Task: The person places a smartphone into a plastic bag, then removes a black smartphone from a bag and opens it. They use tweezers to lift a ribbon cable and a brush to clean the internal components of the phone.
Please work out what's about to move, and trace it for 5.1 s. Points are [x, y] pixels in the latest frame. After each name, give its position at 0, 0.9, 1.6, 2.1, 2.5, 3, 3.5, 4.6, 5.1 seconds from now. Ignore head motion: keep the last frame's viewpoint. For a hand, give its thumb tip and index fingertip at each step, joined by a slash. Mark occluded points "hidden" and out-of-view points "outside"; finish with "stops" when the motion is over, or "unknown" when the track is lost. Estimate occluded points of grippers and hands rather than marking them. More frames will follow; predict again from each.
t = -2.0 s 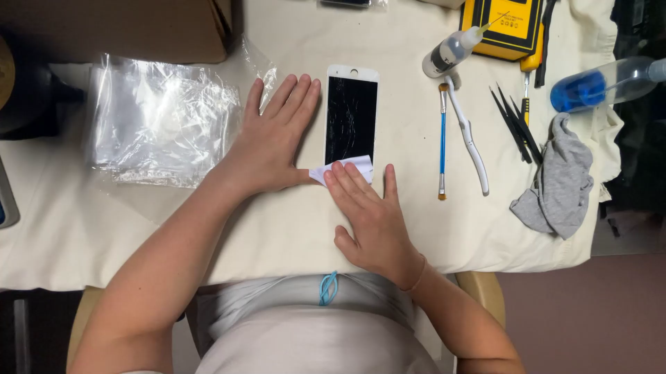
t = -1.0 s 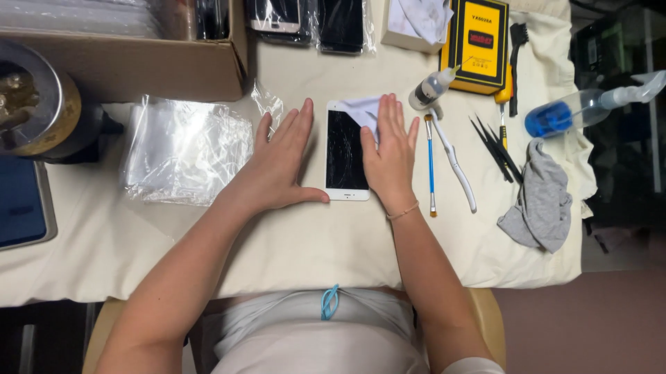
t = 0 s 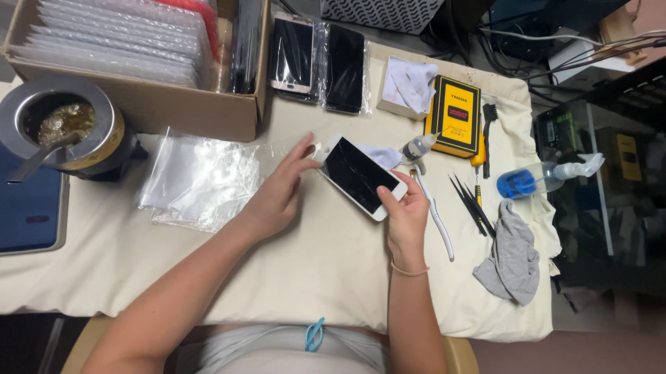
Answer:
white cracked phone screen: [359, 178] [361, 172] [354, 181] [381, 171] [386, 173] [391, 172] [392, 171] [360, 193] [362, 190]
clear plastic bag: [271, 161] [271, 161] [271, 161] [303, 190] [300, 200] [298, 199] [296, 205] [307, 211] [320, 202]
left hand: [297, 181]/[320, 166] [313, 177]/[328, 171] [293, 174]/[318, 159] [315, 173]/[309, 163] [328, 172]/[330, 169] [327, 170]/[332, 166] [328, 181]/[337, 168] [348, 174]/[352, 170] [342, 193]/[339, 176]
right hand: [379, 188]/[392, 173] [410, 168]/[396, 165] [400, 173]/[393, 160] [428, 177]/[427, 165] [431, 179]/[430, 165] [436, 180]/[438, 168] [437, 178]/[437, 164] [401, 175]/[396, 167] [407, 172]/[402, 164]

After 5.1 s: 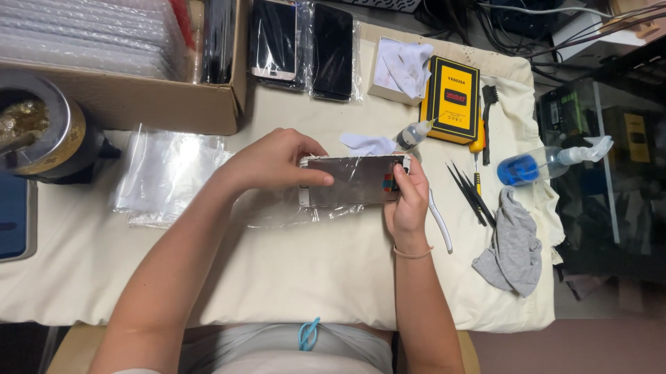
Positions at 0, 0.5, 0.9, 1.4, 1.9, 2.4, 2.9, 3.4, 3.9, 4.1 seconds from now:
white cracked phone screen: [352, 182] [330, 188] [316, 192] [319, 195] [322, 193] [325, 191] [337, 138] [324, 137] [325, 161] [320, 165]
clear plastic bag: [304, 197] [301, 192] [297, 195] [306, 197] [312, 194] [315, 194] [327, 158] [319, 157] [327, 146] [324, 149]
left hand: [328, 187]/[326, 168] [319, 184]/[321, 172] [314, 180]/[323, 177] [338, 177]/[343, 173] [318, 172]/[348, 158] [341, 172]/[354, 157] [323, 123]/[325, 100] [312, 119]/[316, 98] [316, 114]/[323, 76] [318, 113]/[323, 70]
right hand: [398, 162]/[393, 153] [367, 172]/[361, 163] [353, 177]/[356, 166] [344, 182]/[359, 161] [361, 175]/[372, 172] [345, 188]/[370, 174] [367, 119]/[370, 117] [361, 125]/[358, 128] [383, 123]/[405, 104] [383, 141]/[415, 93]

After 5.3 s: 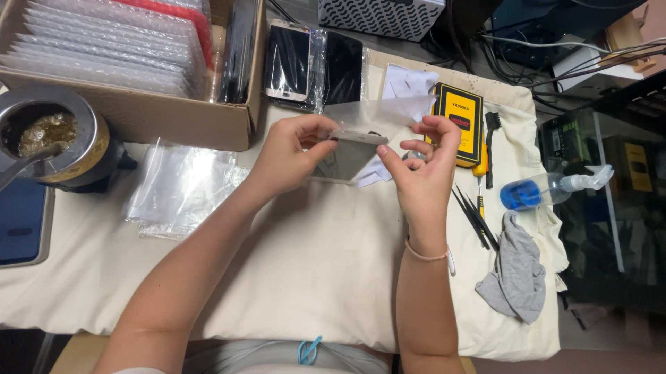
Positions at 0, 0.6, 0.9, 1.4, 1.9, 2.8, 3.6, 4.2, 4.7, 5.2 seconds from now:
white cracked phone screen: [346, 158] [341, 162] [341, 168] [346, 161] [339, 152] [290, 63] stops
clear plastic bag: [356, 140] [353, 142] [347, 148] [346, 159] [339, 152] [293, 64] stops
black smartphone: hidden hidden hidden hidden hidden [256, 54] [224, 36] [283, 84] [306, 173] [301, 173]
clear plastic bag: hidden hidden hidden hidden hidden [257, 51] [219, 28] [281, 89] [317, 175] [324, 176]
left hand: [334, 145]/[344, 132] [326, 129]/[334, 129] [327, 133]/[330, 102] [335, 153]/[349, 131] [315, 154]/[316, 136] [311, 223]/[298, 214] [300, 193]/[288, 207] [264, 148]/[277, 149] [269, 172]/[273, 172] [265, 177]/[269, 174]
right hand: [382, 148]/[427, 121] [384, 143]/[383, 143] [386, 141]/[381, 150] [379, 142]/[395, 123] [353, 166]/[354, 162] [309, 66]/[317, 64] [217, 51]/[224, 59] [310, 120]/[315, 136] [415, 169]/[418, 165] [404, 178]/[408, 178]

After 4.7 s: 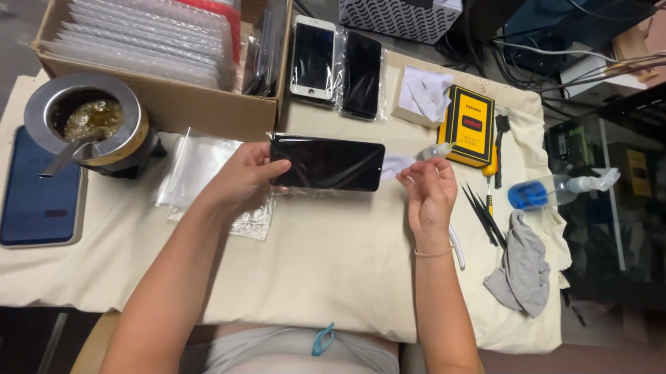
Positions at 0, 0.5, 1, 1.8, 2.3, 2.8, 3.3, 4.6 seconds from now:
black smartphone: [327, 164] [321, 165] [319, 164] [358, 177] [485, 197] [351, 182] [339, 193] [347, 205]
clear plastic bag: [338, 166] [341, 167] [332, 164] [329, 166] [328, 194] [316, 180] stops
left hand: [294, 161]/[297, 162] [289, 167]/[293, 164] [288, 159]/[289, 158] [280, 160]/[287, 155] [285, 179]/[281, 172] [313, 178]/[311, 163] [304, 191]/[294, 177] [308, 220]/[311, 180]
right hand: [430, 164]/[432, 161] [418, 173]/[423, 173] [424, 176]/[411, 184] [425, 187]/[406, 171] [528, 232]/[536, 217] [394, 194]/[394, 178] [384, 198]/[387, 195] [429, 223]/[437, 215]

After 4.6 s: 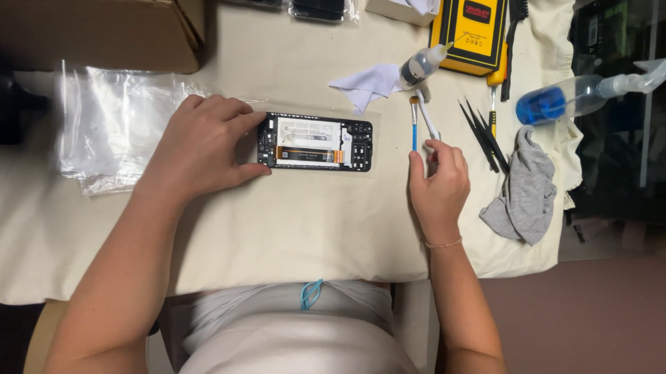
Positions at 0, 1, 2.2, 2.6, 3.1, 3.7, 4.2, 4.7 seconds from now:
black tweezers: [480, 138] [480, 138] [257, 101] [280, 126] [281, 128] stops
black tweezers: [491, 140] [491, 140] [360, 126] [360, 119] [354, 120] [352, 121] [353, 129] [363, 160]
left hand: [266, 170]/[262, 118] [303, 202]/[309, 133] [250, 93]/[267, 89] [259, 117]/[265, 117] [259, 118]/[265, 122] [266, 118]/[269, 124] stops
right hand: [417, 155]/[427, 144] [384, 143]/[397, 129] [349, 123]/[353, 116] [353, 119]/[348, 106] [348, 119]/[342, 108] [344, 120]/[340, 110] [345, 127]/[340, 119] [352, 158]/[346, 156]

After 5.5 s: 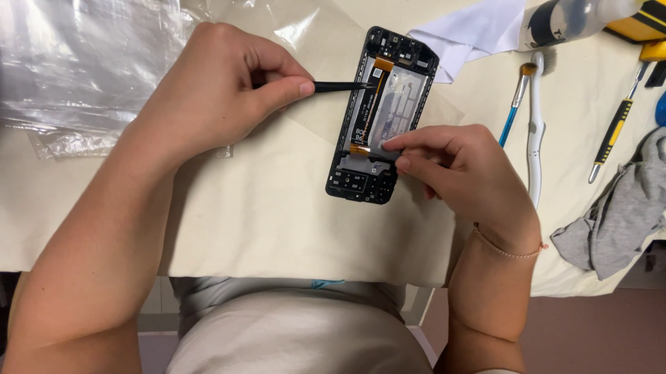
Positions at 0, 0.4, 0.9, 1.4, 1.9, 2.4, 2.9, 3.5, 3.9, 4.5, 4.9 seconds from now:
black tweezers: [325, 87] [309, 111] [307, 114] [318, 112] stops
black tweezers: [401, 158] [402, 147] [403, 144] [438, 150] [482, 161] [435, 165] [426, 157] stops
left hand: [311, 85]/[309, 98] [305, 110]/[312, 109] [303, 117]/[304, 110] [308, 105]/[304, 115] [309, 109]/[304, 124] stops
right hand: [401, 161]/[386, 151] [407, 150]/[388, 140] [407, 145]/[388, 137] [446, 151]/[422, 118] [451, 138]/[439, 129] [385, 143]/[387, 124] [377, 139]/[386, 132] stops

